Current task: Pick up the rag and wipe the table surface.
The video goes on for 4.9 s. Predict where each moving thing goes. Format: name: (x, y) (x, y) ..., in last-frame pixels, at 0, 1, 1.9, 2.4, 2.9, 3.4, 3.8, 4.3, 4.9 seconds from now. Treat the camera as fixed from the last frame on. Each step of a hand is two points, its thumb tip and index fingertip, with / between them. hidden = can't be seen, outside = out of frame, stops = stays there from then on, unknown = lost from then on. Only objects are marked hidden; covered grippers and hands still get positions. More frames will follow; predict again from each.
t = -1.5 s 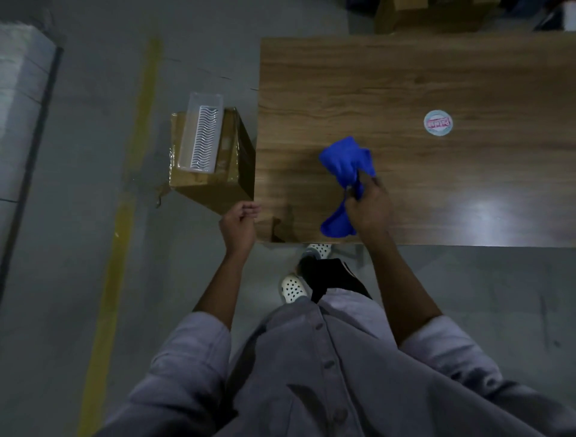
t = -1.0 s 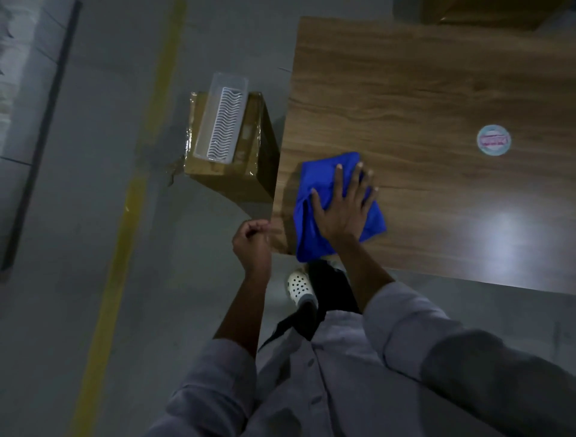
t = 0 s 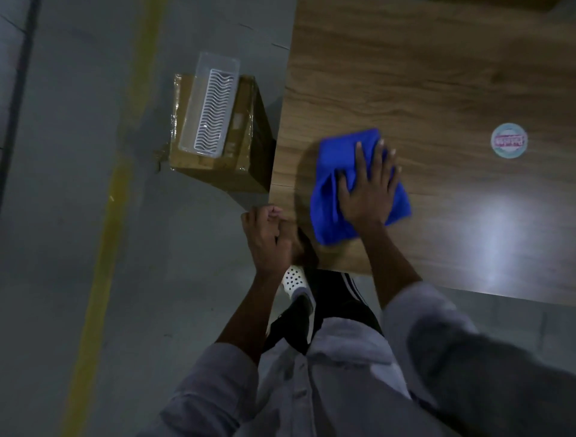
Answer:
blue rag: (351, 187) (356, 122) (310, 56) (367, 24) (406, 56) (390, 61) (365, 74) (367, 114) (348, 171)
left hand: (284, 217)/(280, 214) (311, 104)/(296, 95) (330, 97)/(298, 74) (329, 95)/(306, 100) (331, 96)/(306, 98) (323, 95)/(306, 102) (320, 106)/(300, 107) (313, 144)/(296, 125) (317, 182)/(306, 158)
right hand: (342, 171)/(365, 145) (345, 111)/(352, 80) (296, 43)/(283, 28) (368, 5)/outside (413, 37)/(437, 23) (391, 46)/(415, 24) (363, 62)/(368, 32) (362, 105)/(363, 75) (342, 159)/(359, 128)

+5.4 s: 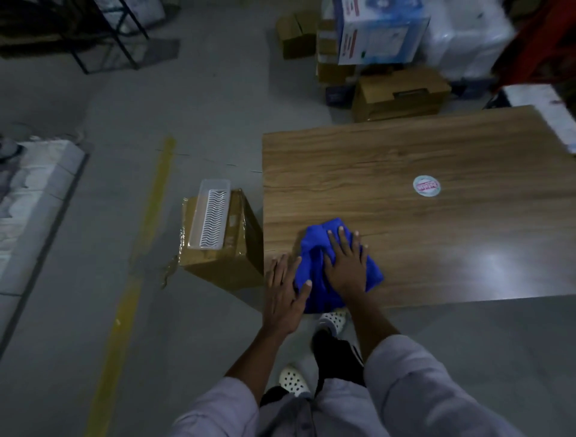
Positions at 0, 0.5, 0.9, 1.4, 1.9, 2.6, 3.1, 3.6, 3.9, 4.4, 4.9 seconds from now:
blue rag: (330, 264) (316, 287) (300, 316) (308, 238) (300, 129) (286, 156) (292, 123) (283, 148) (285, 178) (287, 215) (294, 232)
left hand: (307, 279)/(297, 257) (302, 281)/(295, 259) (269, 320)/(277, 279) (287, 228)/(296, 211) (283, 153)/(282, 129) (272, 181)/(269, 156) (279, 141)/(288, 120) (266, 178)/(265, 150) (269, 183)/(282, 174) (277, 241)/(280, 230) (272, 279)/(278, 240)
right hand: (323, 256)/(328, 235) (308, 283)/(307, 257) (278, 299)/(279, 286) (294, 248)/(302, 207) (298, 151)/(292, 128) (286, 174)/(275, 165) (300, 147)/(295, 126) (280, 171)/(272, 152) (289, 187)/(286, 175) (296, 236)/(284, 223) (301, 261)/(285, 236)

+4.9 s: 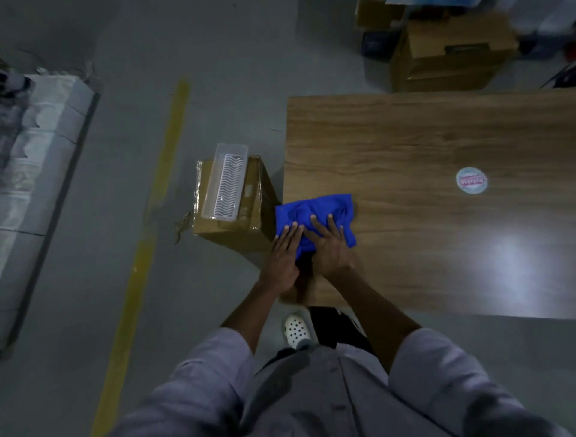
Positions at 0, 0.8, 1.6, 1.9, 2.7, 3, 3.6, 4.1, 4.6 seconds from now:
blue rag: (315, 221) (275, 244) (293, 221) (274, 203) (274, 232) (288, 181) (293, 176) (283, 136) (288, 100)
left hand: (287, 267)/(297, 228) (254, 305)/(259, 306) (282, 279)/(275, 271) (260, 294)/(260, 286) (270, 247)/(258, 253) (274, 225)/(274, 229) (252, 182)/(248, 193) (260, 152)/(262, 162) (282, 125)/(279, 125)
right hand: (319, 252)/(305, 224) (292, 275)/(278, 252) (275, 257)/(279, 252) (262, 201)/(268, 196) (285, 246)/(270, 235) (286, 188)/(281, 185) (292, 188)/(277, 181) (289, 145)/(286, 134) (284, 90)/(290, 91)

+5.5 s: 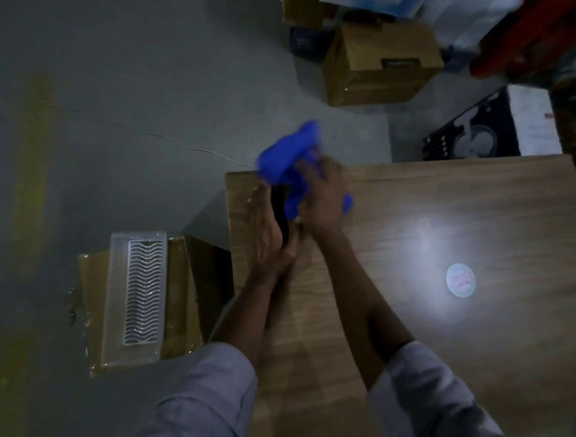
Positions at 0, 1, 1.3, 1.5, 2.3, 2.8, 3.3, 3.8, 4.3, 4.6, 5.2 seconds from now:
blue rag: (300, 169) (403, 173) (503, 148) (437, 165) (522, 158) (541, 156) outside outside outside outside outside
left hand: (298, 219)/(266, 189) (373, 195)/(377, 191) (439, 175)/(441, 175) (444, 156)/(438, 154) (518, 173)/(509, 163) (524, 196)/(528, 176) (559, 219)/(561, 197) outside outside outside outside
right hand: (310, 195)/(302, 164) (405, 186)/(401, 162) (501, 163)/(508, 138) (430, 178)/(424, 157) (522, 163)/(520, 148) (540, 167)/(539, 149) (575, 191)/outside outside outside outside outside

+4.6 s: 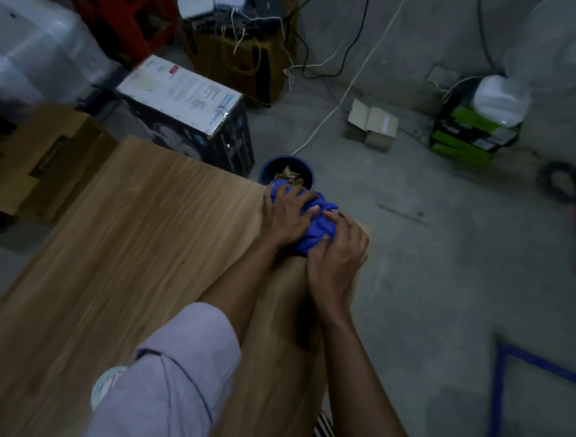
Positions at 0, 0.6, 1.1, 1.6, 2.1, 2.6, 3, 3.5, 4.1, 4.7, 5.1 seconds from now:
blue rag: (306, 218) (357, 233) (346, 228) (354, 241) (345, 326) outside outside outside outside outside outside
left hand: (317, 205)/(316, 201) (364, 215)/(369, 215) (304, 231)/(307, 210) (305, 318)/(301, 291) outside outside outside outside outside outside outside
right hand: (324, 239)/(327, 215) (367, 252)/(368, 235) (320, 233)/(322, 209) (337, 246)/(340, 227) (330, 332)/(326, 302) outside outside outside outside outside outside

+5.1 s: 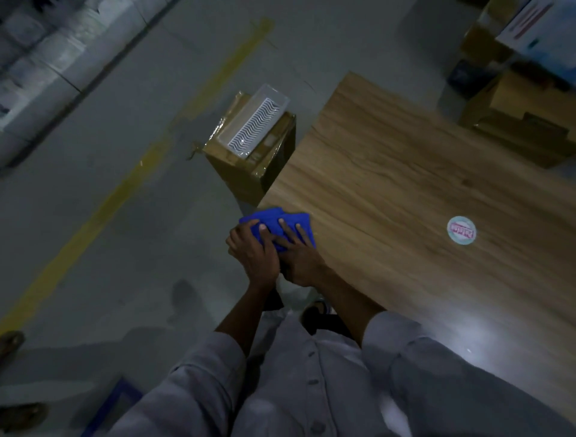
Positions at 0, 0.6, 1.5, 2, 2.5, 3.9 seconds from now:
blue rag: (279, 227) (319, 115) (321, 137) (321, 131) (311, 159) (296, 167)
left hand: (260, 226)/(257, 225) (278, 111)/(279, 118) (329, 100)/(338, 95) (357, 75)/(355, 82) (314, 89)/(316, 102) (328, 108)/(316, 86)
right hand: (278, 269)/(265, 253) (347, 106)/(335, 103) (336, 153)/(369, 129) (335, 140)/(347, 143) (351, 145)/(348, 142) (293, 169)/(318, 127)

